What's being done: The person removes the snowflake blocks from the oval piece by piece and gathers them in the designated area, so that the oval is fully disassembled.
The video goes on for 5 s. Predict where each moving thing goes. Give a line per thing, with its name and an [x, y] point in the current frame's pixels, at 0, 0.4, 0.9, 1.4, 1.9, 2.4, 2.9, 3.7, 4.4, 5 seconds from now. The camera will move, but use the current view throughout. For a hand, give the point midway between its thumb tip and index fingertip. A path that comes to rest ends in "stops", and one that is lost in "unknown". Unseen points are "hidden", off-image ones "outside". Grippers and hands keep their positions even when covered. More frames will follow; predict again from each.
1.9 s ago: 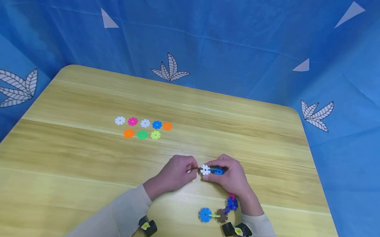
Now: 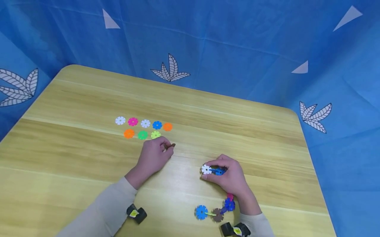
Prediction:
brown snowflake block: [170, 146] [167, 141] [167, 139] stops
white snowflake block: [206, 169] [206, 169] [207, 169] [207, 169] [207, 169] [203, 173] [203, 173] [202, 171] [201, 170] [192, 166]
chain of colorful snowflake blocks: [229, 205] [229, 204] [229, 204] [229, 205] [229, 205] [232, 201] [234, 199] stops
left hand: [174, 147] [170, 141] [169, 138] [170, 137] [175, 142] [184, 149] [203, 170] [205, 174] [203, 173] [197, 169]
right hand: [206, 170] [205, 170] [206, 170] [206, 170] [208, 171] [211, 174] [210, 172] [210, 170] [209, 170] [213, 170]

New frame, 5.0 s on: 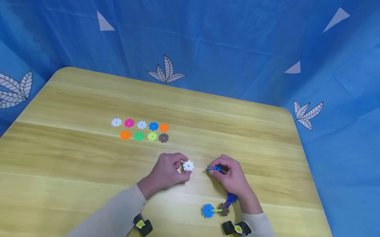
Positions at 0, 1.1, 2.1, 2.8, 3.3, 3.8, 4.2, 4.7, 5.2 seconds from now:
white snowflake block: [188, 166] [176, 156] [127, 134] [113, 132] stops
light blue snowflake block: [211, 169] [207, 169] [207, 168] [208, 168] [208, 168] [208, 168] [206, 169] [203, 173] [200, 171]
light blue snowflake block: [218, 169] [214, 169] [215, 169] [215, 169] [215, 169] [215, 170] [214, 169] [210, 171] [207, 168]
left hand: [193, 169] [178, 156] [131, 135] [117, 133] [117, 133] [116, 133] [115, 134] [117, 131] [150, 138]

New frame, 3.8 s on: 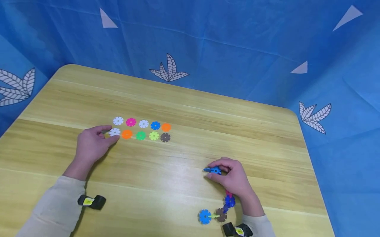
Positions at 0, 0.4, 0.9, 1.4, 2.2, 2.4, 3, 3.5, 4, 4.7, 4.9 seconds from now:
light blue snowflake block: [210, 169] [208, 170] [205, 174] [202, 172] [202, 170] [202, 169] [204, 170] [203, 171] [188, 167] [158, 153] [152, 151]
light blue snowflake block: [217, 171] [216, 171] [212, 172] [209, 169] [209, 168] [209, 168] [211, 170] stops
left hand: [118, 132] [117, 133] [119, 130] [152, 138] [202, 172] [204, 171] [206, 172] [203, 173] [187, 168] [160, 155] [154, 153]

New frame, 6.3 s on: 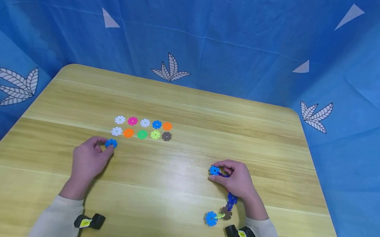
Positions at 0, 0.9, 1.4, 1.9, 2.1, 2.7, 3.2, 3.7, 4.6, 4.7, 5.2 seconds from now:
light blue snowflake block: [214, 170] [214, 171] [214, 172] [216, 172] [216, 172] [209, 172] [204, 175] [200, 178] [196, 179] stops
purple snowflake block: [221, 174] [221, 174] [221, 176] [222, 176] [222, 175] [216, 173] [212, 175] [207, 178] stops
chain of colorful snowflake blocks: [232, 198] [233, 198] [233, 199] [233, 200] [233, 200] [234, 197] [231, 200] [228, 202] stops
left hand: [114, 144] [114, 142] [119, 141] [131, 143] [136, 144] [175, 162] [196, 174] [199, 180] stops
right hand: [212, 171] [212, 172] [213, 172] [221, 178] [222, 179] [218, 175] [214, 177] [210, 179] [207, 180] stops

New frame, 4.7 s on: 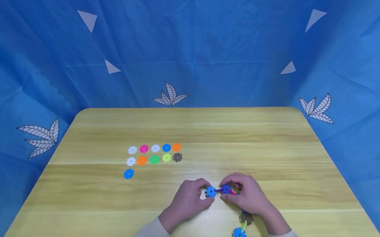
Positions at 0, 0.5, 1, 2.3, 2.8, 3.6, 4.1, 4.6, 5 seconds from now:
light blue snowflake block: [211, 192] [211, 192] [210, 191] [155, 172] [143, 173] stops
purple snowflake block: [219, 190] [220, 190] [221, 191] [222, 190] [222, 190] [221, 187] [218, 180] [213, 174] [209, 175]
chain of colorful snowflake blocks: [244, 211] [244, 212] [246, 213] [245, 212] [245, 212] [244, 210] [241, 203] [234, 195] [229, 195]
left hand: [213, 193] [215, 192] [214, 192] [159, 173] [147, 173] [147, 172] [173, 169] [197, 171] [205, 176]
right hand: [222, 191] [220, 191] [221, 191] [221, 191] [221, 191] [221, 188] [218, 181] [213, 176] [209, 175]

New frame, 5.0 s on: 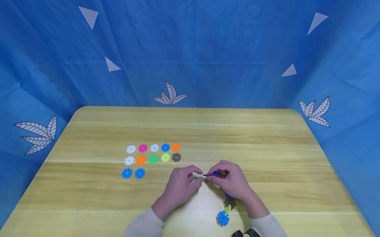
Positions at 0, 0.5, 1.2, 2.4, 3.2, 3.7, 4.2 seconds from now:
purple snowflake block: [208, 175] [207, 176] [205, 173] [204, 173] [201, 175] [203, 175] [196, 175]
left hand: [204, 177] [207, 177] [204, 174] [206, 175] [204, 178] [205, 177] [196, 177]

